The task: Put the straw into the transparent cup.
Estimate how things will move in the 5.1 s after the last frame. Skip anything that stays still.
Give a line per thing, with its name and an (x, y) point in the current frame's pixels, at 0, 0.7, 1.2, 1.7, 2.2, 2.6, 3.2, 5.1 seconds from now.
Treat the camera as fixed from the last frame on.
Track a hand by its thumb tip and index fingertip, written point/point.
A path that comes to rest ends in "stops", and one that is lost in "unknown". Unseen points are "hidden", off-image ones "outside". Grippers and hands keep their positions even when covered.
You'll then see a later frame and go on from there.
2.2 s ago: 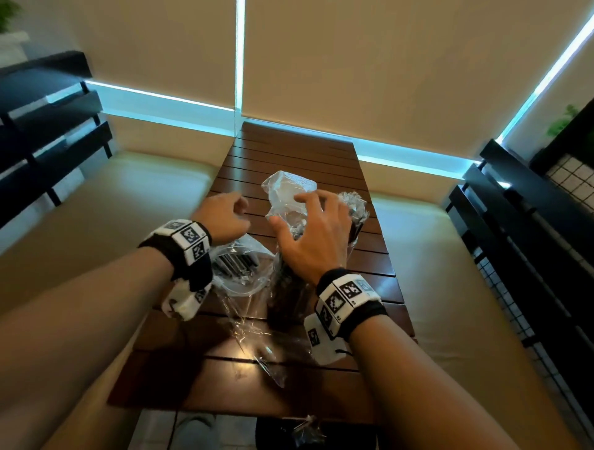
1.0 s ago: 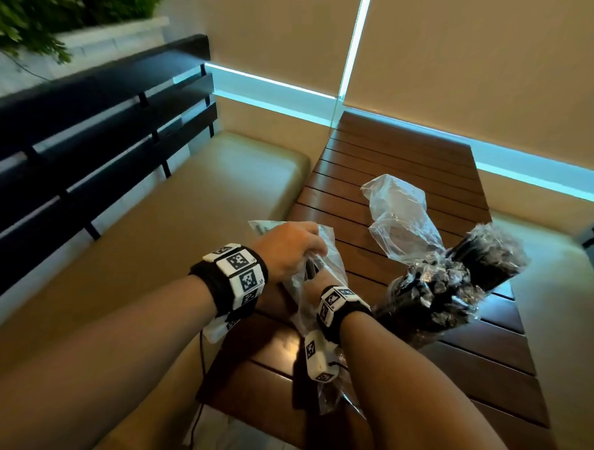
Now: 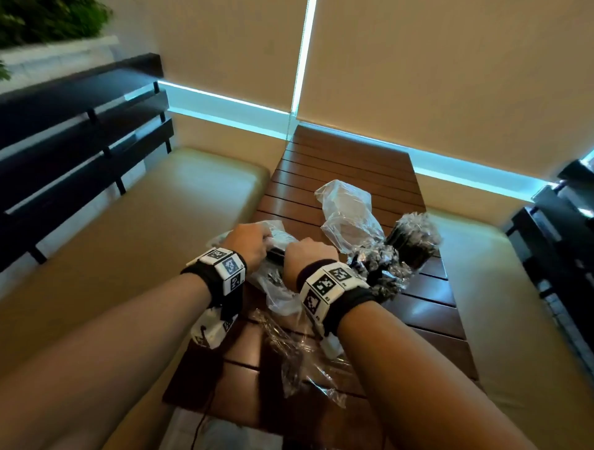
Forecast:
clear zip plastic bag: (267, 260) (305, 278) (305, 278) (305, 278) (305, 278) (305, 278) (305, 278) (262, 234)
transparent cup of straws: (373, 281) (373, 281) (373, 281) (362, 306) (362, 306) (358, 315) (351, 321) (356, 300)
bunch of wrapped black straws: (277, 255) (347, 179) (363, 159) (352, 206) (360, 225) (375, 233) hidden hidden
left hand: (269, 240)/(269, 245) (334, 236)/(332, 208) (422, 126)/(392, 146) (390, 178)/(370, 195) (390, 228)/(376, 239) (406, 245)/(378, 189) (416, 261)/(403, 227) (263, 266)/(288, 251)
right hand: (287, 263)/(291, 257) (370, 228)/(386, 219) (339, 238)/(363, 221) (339, 295)/(393, 247) (344, 285)/(389, 249) (346, 289)/(388, 250) (348, 286)/(382, 254) (280, 325)/(289, 287)

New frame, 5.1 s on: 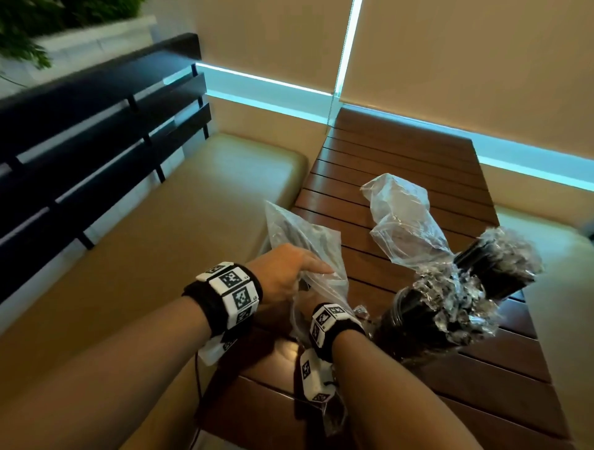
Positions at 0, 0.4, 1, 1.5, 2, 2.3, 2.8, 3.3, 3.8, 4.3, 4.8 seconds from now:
clear zip plastic bag: (308, 252) (319, 258) (331, 258) (330, 261) (350, 284) (398, 369) stops
transparent cup of straws: (420, 325) (420, 325) (420, 325) (420, 325) (420, 325) (420, 325) (420, 325) (420, 325) (410, 345) (415, 341) (420, 353)
bunch of wrapped black straws: hidden hidden hidden (330, 278) (448, 258) (482, 191) (514, 176) (589, 221) (416, 205) (414, 243) (392, 226)
left hand: (306, 282)/(335, 266) (301, 279)/(332, 266) (316, 276)/(343, 259) (314, 261)/(333, 244) (353, 287)/(337, 253) (523, 301)/(527, 255) (546, 220)/(509, 237) outside (487, 199)/(437, 220) (470, 231)/(442, 245) (436, 212)/(422, 224)
right hand: (323, 353)/(334, 305) (308, 302)/(307, 299) (313, 283)/(312, 276) (338, 308)/(342, 304) (481, 320)/(485, 311) (476, 288)/(489, 254) outside outside (396, 377)/(503, 296) (411, 329)/(474, 295) (419, 333)/(470, 305)

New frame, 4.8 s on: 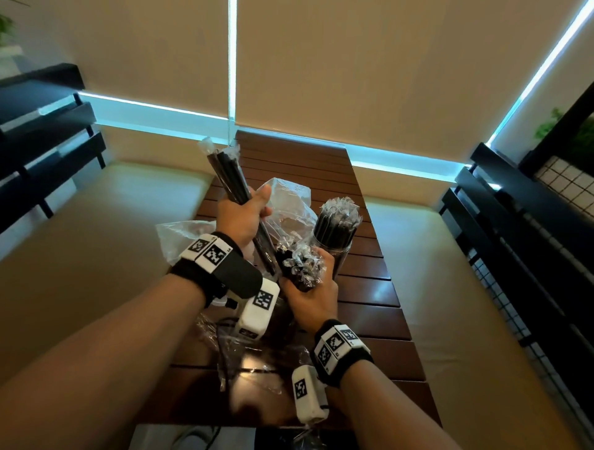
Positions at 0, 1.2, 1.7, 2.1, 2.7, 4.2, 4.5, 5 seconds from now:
clear zip plastic bag: (184, 239) (184, 239) (184, 239) (184, 239) (198, 256) (192, 256) (222, 250) (190, 250)
transparent cup of straws: (292, 297) (285, 305) (284, 310) (281, 310) (282, 301) stops
bunch of wrapped black straws: (241, 199) (287, 223) hidden hidden hidden hidden hidden hidden
bunch of wrapped black straws: hidden hidden hidden hidden hidden (205, 249) (241, 214) (242, 164)
left hand: (269, 186)/(260, 194) (319, 232)/(295, 185) (313, 253)/(311, 233) (316, 271)/(304, 229) (204, 278)/(208, 253) (191, 241)/(209, 232) (206, 245)/(216, 227) (263, 205)/(266, 178)
right hand: (282, 277)/(311, 249) (277, 287)/(308, 256) (279, 283)/(309, 254) (284, 284)/(303, 254) (232, 253)/(240, 250) (220, 257)/(223, 253) (270, 221)/(273, 217) (275, 224)/(273, 206)

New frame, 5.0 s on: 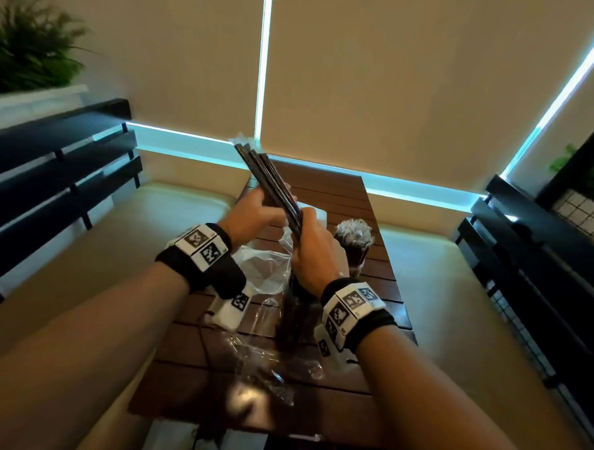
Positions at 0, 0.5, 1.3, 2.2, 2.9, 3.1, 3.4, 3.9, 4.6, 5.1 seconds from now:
transparent cup of straws: (297, 314) (297, 314) (308, 301) (312, 297) (313, 295) (307, 295) (308, 295) (312, 299) (300, 303) (298, 307)
bunch of wrapped black straws: (272, 186) (270, 188) (279, 209) (270, 215) (265, 207) (272, 211) (278, 217) (300, 225) hidden hidden
left hand: (288, 220)/(291, 198) (298, 142)/(282, 164) (305, 181)/(290, 198) (287, 172)/(277, 194) (278, 181)/(276, 201) (288, 184)/(283, 207) (294, 194)/(290, 218) (321, 215)/(308, 238) (335, 235)/(335, 219) (334, 263)/(323, 232)
right hand: (297, 238)/(296, 222) (291, 267)/(325, 230) (295, 282)/(328, 269) (294, 285)/(326, 270) (296, 286)/(324, 269) (291, 286)/(318, 270) (288, 289)/(319, 266) (294, 285)/(321, 275) (289, 285)/(321, 271) (298, 290)/(323, 276)

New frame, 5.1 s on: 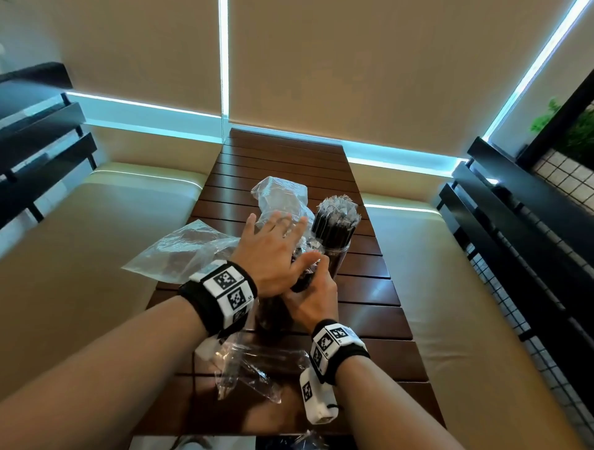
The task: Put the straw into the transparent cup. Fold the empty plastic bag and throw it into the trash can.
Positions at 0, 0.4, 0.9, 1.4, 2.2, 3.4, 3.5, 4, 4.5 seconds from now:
clear zip plastic bag: (181, 253) (181, 253) (181, 253) (181, 253) (181, 253) (199, 264) (221, 262) (234, 274) (231, 252)
transparent cup of straws: (278, 302) (285, 304) (285, 308) (287, 304) (345, 294) stops
clear crumpled plastic wrappers: (249, 366) (249, 366) (249, 366) (249, 366) (249, 366) (216, 281) (206, 257) hidden hidden
left hand: (317, 251)/(303, 214) (320, 254)/(305, 226) (337, 269)/(325, 245) (329, 239)/(317, 221) (249, 272)/(238, 253) (204, 277)/(207, 287) (214, 273)/(228, 278) (222, 263)/(227, 271) (225, 224)/(218, 255)
right hand: (277, 282)/(305, 264) (275, 288)/(302, 268) (277, 283)/(297, 261) (275, 288)/(313, 254) (305, 335)/(334, 349) (240, 289)/(238, 294) (236, 280)/(233, 279) (225, 291)/(233, 274) (199, 290)/(215, 271)

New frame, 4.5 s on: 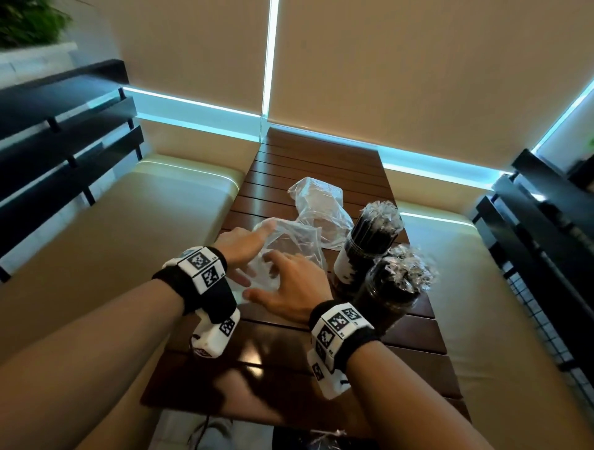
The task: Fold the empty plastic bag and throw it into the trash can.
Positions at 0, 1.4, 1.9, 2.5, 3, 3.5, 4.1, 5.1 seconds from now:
clear zip plastic bag: (283, 249) (267, 288) (261, 292) (260, 293) (260, 284) (254, 285) (253, 286) (246, 300)
left hand: (276, 221)/(263, 250) (205, 340)/(225, 326) (214, 316)/(203, 320) (224, 336)/(242, 306) (220, 292)/(223, 297) (219, 311)/(237, 294) (238, 312)/(246, 291) (209, 309)/(210, 301)
right hand: (249, 282)/(262, 265) (284, 345)/(288, 335) (303, 325)/(309, 315) (285, 340)/(287, 326) (302, 303)/(301, 299) (297, 298)/(295, 286) (274, 313)/(271, 306) (254, 320)/(260, 304)

